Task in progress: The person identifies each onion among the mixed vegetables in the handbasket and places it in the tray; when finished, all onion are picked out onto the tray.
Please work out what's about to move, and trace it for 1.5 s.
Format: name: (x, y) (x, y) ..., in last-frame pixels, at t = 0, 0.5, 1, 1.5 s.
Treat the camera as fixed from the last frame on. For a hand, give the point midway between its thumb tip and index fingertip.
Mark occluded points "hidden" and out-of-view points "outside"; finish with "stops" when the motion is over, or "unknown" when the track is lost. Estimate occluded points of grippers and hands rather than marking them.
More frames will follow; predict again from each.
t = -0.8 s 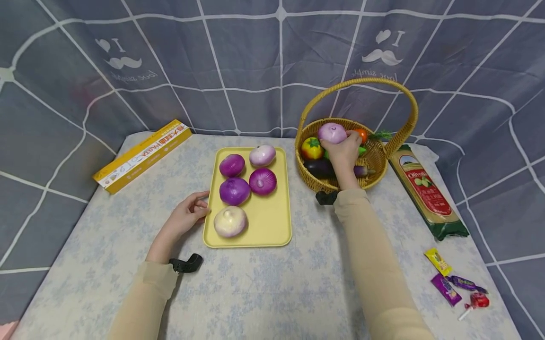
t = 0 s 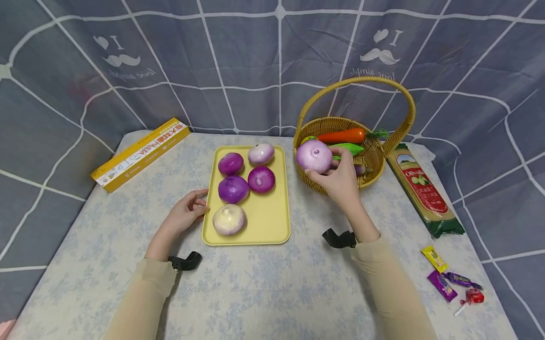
large pale purple onion: (314, 157) (279, 198) (270, 209) (269, 212)
right hand: (316, 160) (282, 201) (270, 211) (269, 212)

